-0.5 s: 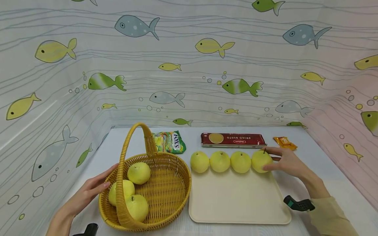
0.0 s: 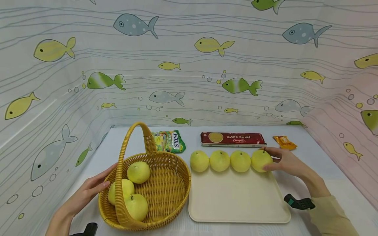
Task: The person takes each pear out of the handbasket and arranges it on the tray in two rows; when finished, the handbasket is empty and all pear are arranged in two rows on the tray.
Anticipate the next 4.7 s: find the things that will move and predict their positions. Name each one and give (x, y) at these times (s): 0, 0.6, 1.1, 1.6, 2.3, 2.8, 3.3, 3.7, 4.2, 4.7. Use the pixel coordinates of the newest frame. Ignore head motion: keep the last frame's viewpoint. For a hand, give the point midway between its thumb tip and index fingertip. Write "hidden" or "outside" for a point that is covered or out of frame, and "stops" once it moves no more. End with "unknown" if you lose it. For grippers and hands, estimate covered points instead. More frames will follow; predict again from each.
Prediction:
right hand: (259, 158) (260, 158) (260, 159) (259, 159) (260, 155) (264, 148) (264, 145) (264, 145) (259, 146) (247, 150)

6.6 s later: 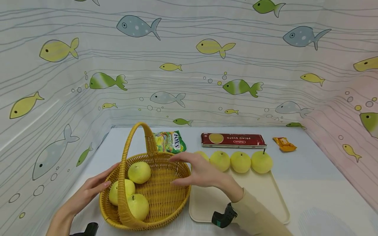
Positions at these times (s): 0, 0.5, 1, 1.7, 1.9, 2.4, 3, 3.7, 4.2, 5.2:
right hand: (166, 173) (155, 178) (145, 184) (132, 197) (133, 200) (133, 207) (134, 208) stops

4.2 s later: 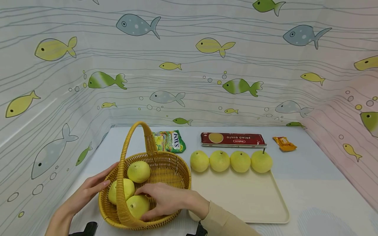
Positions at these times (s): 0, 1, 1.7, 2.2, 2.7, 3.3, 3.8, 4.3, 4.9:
yellow pear: (138, 208) (141, 207) (141, 208) (141, 206) (140, 202) (146, 190) (150, 185) (155, 179) (163, 170)
right hand: (133, 208) (135, 209) (135, 209) (134, 209) (133, 205) (140, 192) (144, 185) (150, 179) (158, 169)

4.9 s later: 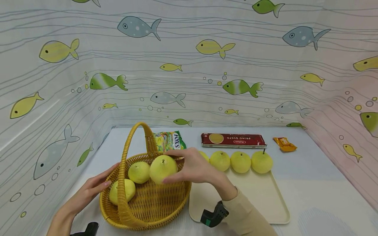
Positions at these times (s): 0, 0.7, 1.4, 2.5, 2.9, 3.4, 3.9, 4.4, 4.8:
yellow pear: (164, 170) (171, 162) (179, 154) (198, 156) (206, 161) (209, 167) (207, 173) (205, 180) (204, 183)
right hand: (159, 170) (167, 161) (176, 152) (195, 154) (202, 159) (207, 165) (204, 171) (200, 179) (200, 181)

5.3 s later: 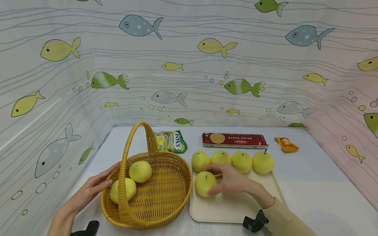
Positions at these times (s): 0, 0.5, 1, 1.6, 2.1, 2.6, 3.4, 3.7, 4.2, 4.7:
right hand: (201, 183) (201, 181) (201, 180) (201, 180) (202, 180) (202, 180) (204, 178) (205, 176) (206, 173) (208, 170)

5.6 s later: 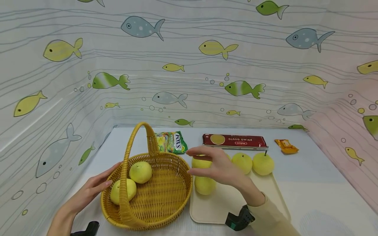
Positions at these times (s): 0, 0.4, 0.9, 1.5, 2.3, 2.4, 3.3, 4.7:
right hand: (184, 164) (166, 166) (151, 166) (136, 165) (133, 169) stops

